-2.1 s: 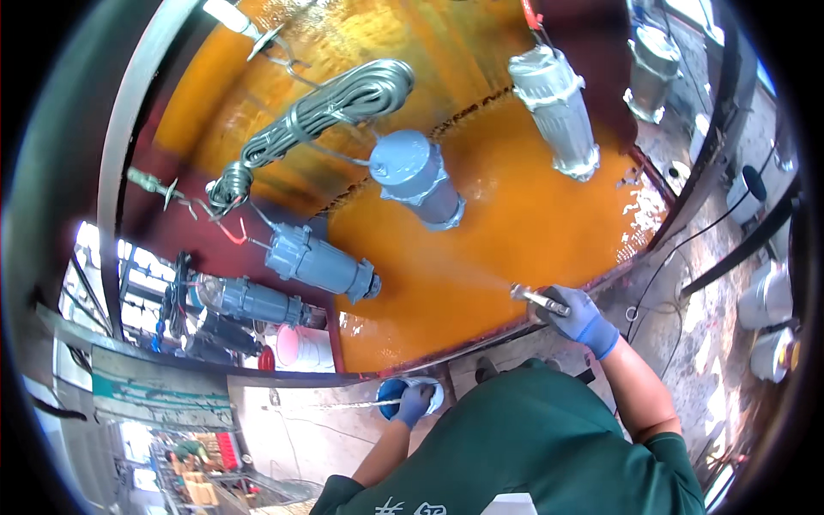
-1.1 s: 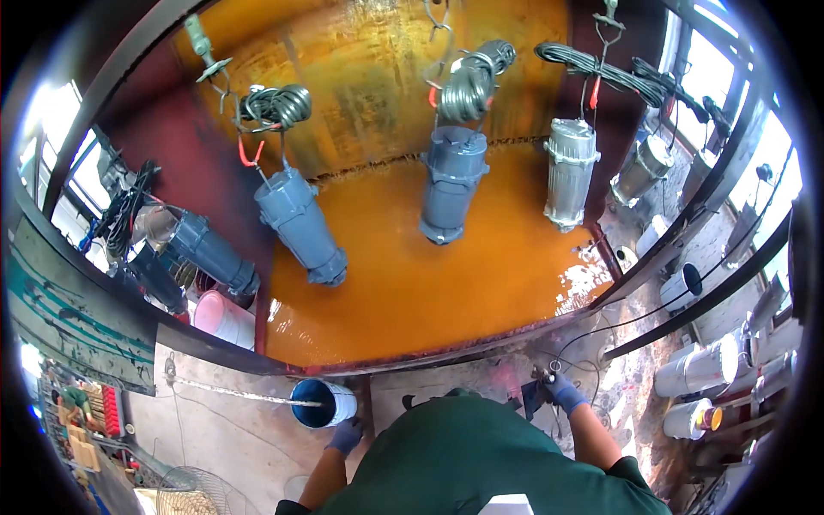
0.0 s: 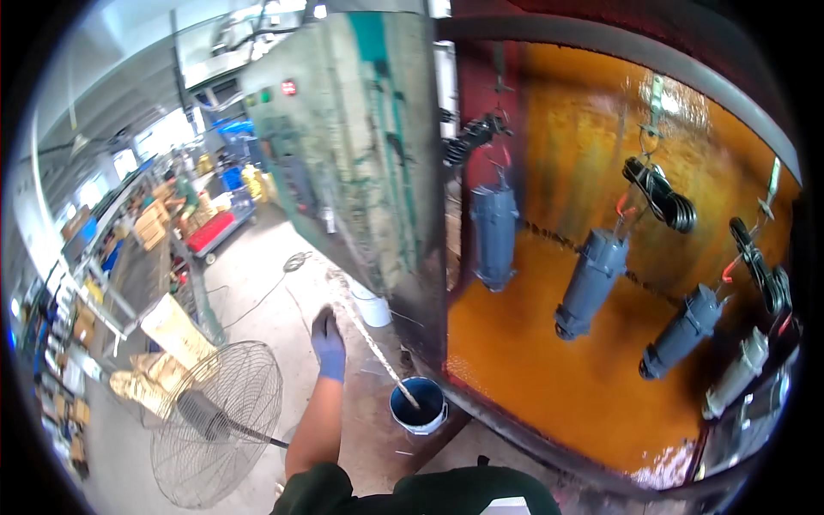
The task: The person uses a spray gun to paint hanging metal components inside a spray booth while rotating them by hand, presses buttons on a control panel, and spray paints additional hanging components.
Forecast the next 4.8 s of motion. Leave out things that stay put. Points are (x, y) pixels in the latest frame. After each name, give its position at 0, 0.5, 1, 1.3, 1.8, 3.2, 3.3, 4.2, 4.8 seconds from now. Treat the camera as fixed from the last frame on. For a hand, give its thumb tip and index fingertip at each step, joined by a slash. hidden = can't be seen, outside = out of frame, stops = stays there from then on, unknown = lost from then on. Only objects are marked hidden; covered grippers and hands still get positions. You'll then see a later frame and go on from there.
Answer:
metal spray gun: hidden hidden hidden hidden hidden outside outside outside (667, 498)
left hand: (326, 320)/(324, 310) (321, 231)/(289, 211) (313, 232)/(287, 208) (320, 242)/(294, 214) (411, 425)/(412, 422) (383, 443)/(371, 445) (386, 443)/(377, 446) (416, 447)/(413, 446) (475, 442)/(473, 440)
right hand: (569, 499)/(568, 503) (557, 458)/(556, 462) (557, 460)/(557, 464) (557, 456)/(557, 460) (552, 450)/(552, 454) outside outside outside (662, 497)/(661, 498)

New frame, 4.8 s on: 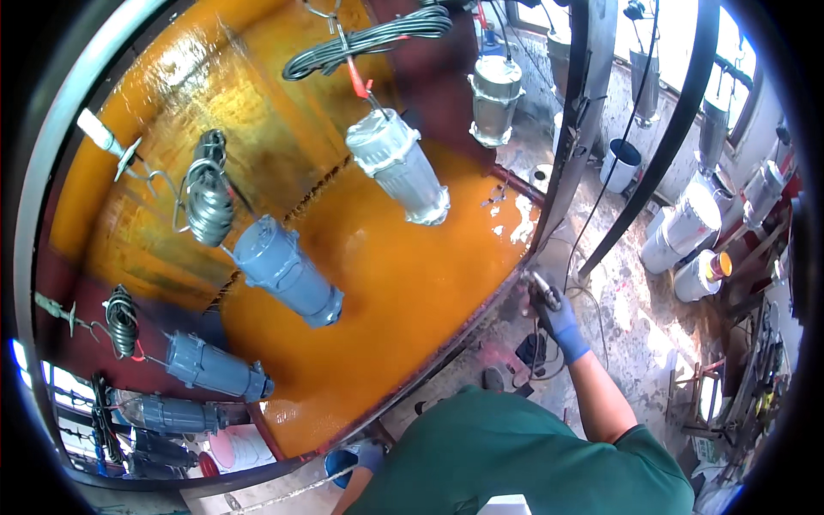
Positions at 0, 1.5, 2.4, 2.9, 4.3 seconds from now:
metal spray gun: (543, 291) (515, 283) (503, 267) (521, 238) (524, 253)
metal pump with coiled cable: (398, 166) (397, 170) (412, 162) (408, 150) (399, 172)
left hand: (386, 448)/(385, 447) (419, 44)/(413, 12) (360, 61)/(354, 49) (263, 115)/(247, 89) (299, 195)/(295, 186)
right hand: (535, 302)/(539, 297) (519, 295)/(522, 288) (508, 273)/(511, 273) (516, 256)/(519, 255) (530, 256)/(532, 254)

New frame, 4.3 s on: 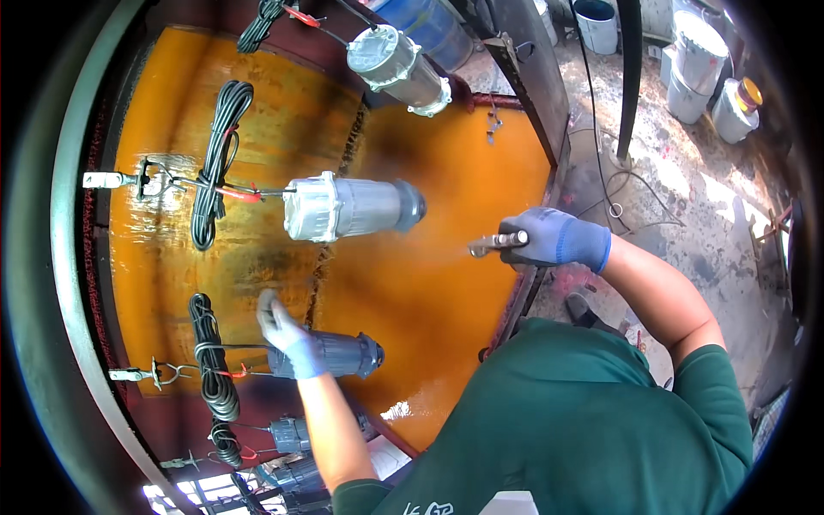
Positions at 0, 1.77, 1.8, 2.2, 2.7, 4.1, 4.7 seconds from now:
metal spray gun: (498, 242) (503, 225) (507, 218) (503, 247) (500, 240) (506, 235) (510, 224)
left hand: (276, 302)/(272, 293) (229, 195)/(200, 174) (227, 194)/(199, 175) (226, 212)/(201, 195) (228, 219)/(209, 201) (200, 275)/(187, 270) (198, 282)/(187, 273)
right hand: (506, 245)/(510, 235) (505, 248)/(509, 236) (506, 248)/(510, 234) (507, 266)/(510, 249) (501, 263)/(507, 256) (513, 255)/(513, 237) (512, 247)/(516, 240)

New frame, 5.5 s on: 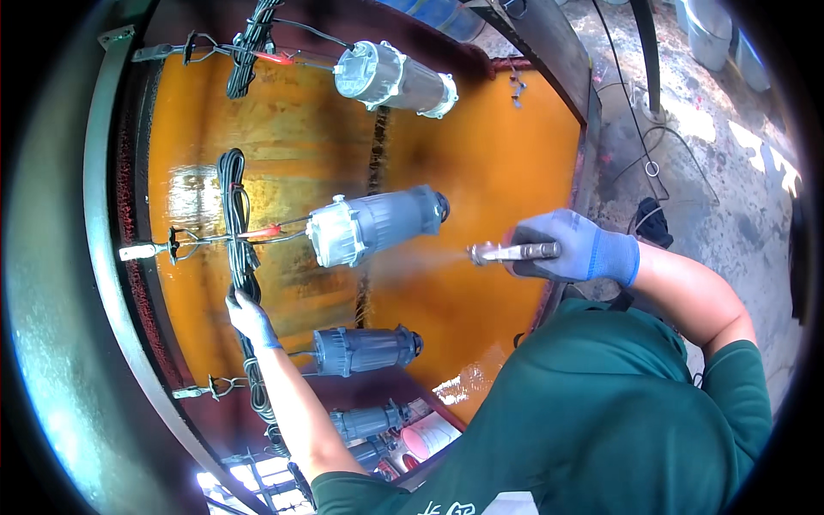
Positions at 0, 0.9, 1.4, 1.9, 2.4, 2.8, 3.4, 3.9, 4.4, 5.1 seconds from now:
metal spray gun: (512, 252) (519, 248) (526, 231) (522, 230) (498, 207) (499, 219) (516, 221) (511, 208) (482, 225) (499, 222)
metal pump with coiled cable: (375, 224) (377, 218) (377, 228) (377, 240) (377, 238) (374, 240) (372, 246) (370, 237) stops
left hand: (236, 291)/(230, 285) (243, 277)/(239, 275) (242, 279)/(237, 275) (239, 273)/(237, 267) (240, 260)/(238, 252) (235, 266)/(220, 263) (234, 180)/(241, 170) (232, 197)/(234, 184) (233, 218)/(235, 200) (233, 232)/(236, 210)
right hand: (520, 266)/(524, 249) (528, 261)/(531, 247) (533, 246)/(537, 238) (527, 237)/(533, 228) (504, 239)/(510, 227) (506, 241)/(513, 230) (522, 234)/(525, 227) (513, 234)/(520, 226) (489, 240)/(494, 230) (504, 241)/(512, 232)

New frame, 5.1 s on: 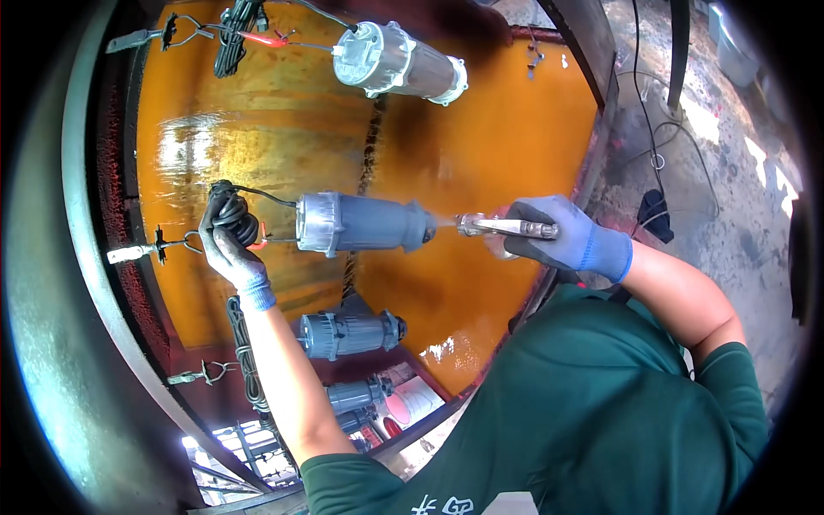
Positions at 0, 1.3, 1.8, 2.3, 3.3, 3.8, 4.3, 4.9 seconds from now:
metal spray gun: (505, 227) (514, 211) (494, 209) (504, 199) (507, 205) (511, 240) (465, 232) (429, 210)
metal pump with coiled cable: (363, 224) (362, 223) (356, 217) (362, 220) (358, 221) (353, 223) (319, 246) (305, 254)
left hand: (214, 228)/(217, 199) (218, 306)/(210, 285) (230, 312)/(221, 301) (230, 316)/(221, 305) (234, 327)/(227, 318) (226, 317)/(208, 321) (245, 275)/(229, 262) (261, 283)/(244, 277)
right hand: (508, 248)/(518, 237) (517, 226)/(522, 221) (498, 219)/(500, 211) (504, 220)/(513, 215) (511, 223)/(519, 221) (520, 248)/(519, 233) (483, 232)/(466, 212) (445, 215)/(430, 193)

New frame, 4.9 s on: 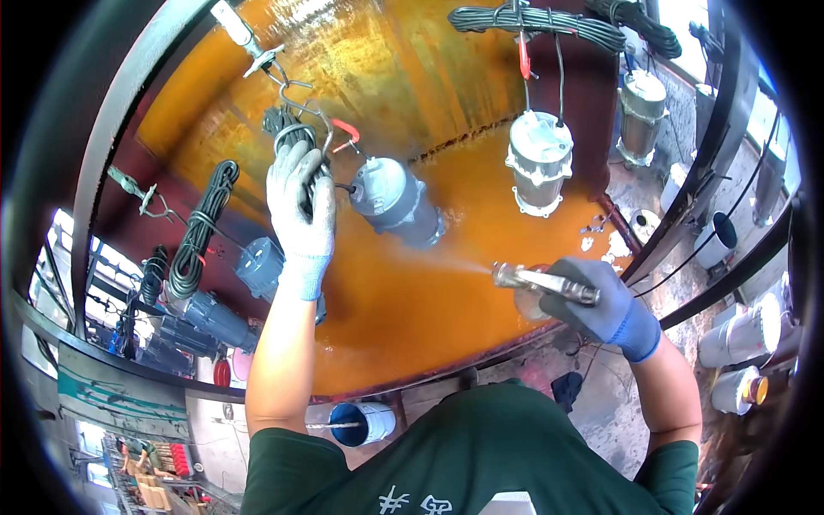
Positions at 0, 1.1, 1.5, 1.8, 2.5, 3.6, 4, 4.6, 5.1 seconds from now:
metal spray gun: (541, 283) (464, 209) (498, 169) (508, 251) (558, 198) (542, 189) (523, 169) (535, 178) (539, 133)
metal pump with coiled cable: (397, 202) (375, 225) (379, 206) (385, 203) (405, 211) (391, 227) (383, 220) (386, 209) (397, 207)
left hand: (326, 178)/(319, 156) (297, 201)/(280, 174) (296, 194)/(283, 173) (305, 187)/(284, 175) (281, 167)/(267, 162) (298, 113)/(297, 112) (271, 148)/(262, 138) (273, 186)/(278, 164) (300, 194)/(295, 163)
right hand: (550, 297)/(552, 274) (459, 233)/(469, 232) (495, 187)/(496, 184) (512, 266)/(511, 252) (560, 232)/(553, 213) (550, 211)/(542, 190) (541, 197)/(538, 180) (548, 189)/(544, 179) (542, 155)/(535, 145)

